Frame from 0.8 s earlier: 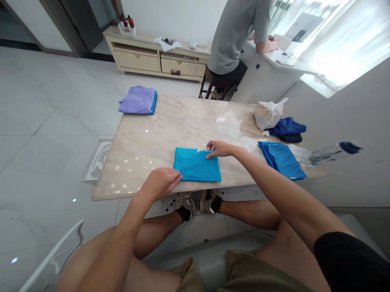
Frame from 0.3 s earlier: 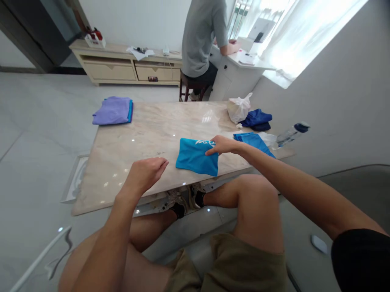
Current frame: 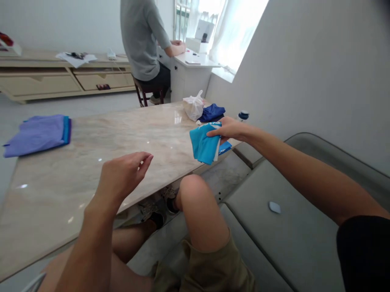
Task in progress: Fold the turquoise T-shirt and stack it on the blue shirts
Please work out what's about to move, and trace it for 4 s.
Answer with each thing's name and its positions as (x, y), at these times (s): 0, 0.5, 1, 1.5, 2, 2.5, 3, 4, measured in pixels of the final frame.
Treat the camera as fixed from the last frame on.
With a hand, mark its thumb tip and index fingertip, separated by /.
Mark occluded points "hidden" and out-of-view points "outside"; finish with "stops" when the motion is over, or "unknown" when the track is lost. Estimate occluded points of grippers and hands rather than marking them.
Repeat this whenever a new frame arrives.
folded turquoise T-shirt: (205, 143) (228, 115) (214, 141) (210, 142) (213, 140) (217, 141) stops
left hand: (151, 156)/(149, 159) (172, 149)/(166, 153) (169, 158)/(164, 163) (173, 155)/(168, 160) (166, 158)/(162, 166) (149, 178)/(148, 182) (122, 257)/(111, 235) (142, 276)/(137, 251)
right hand: (204, 137)/(211, 130) (235, 111)/(237, 110) (229, 145)/(230, 149) (213, 133)/(216, 136) (210, 134)/(210, 128) (196, 154)/(196, 147) (176, 230)/(174, 204) (176, 239)/(174, 216)

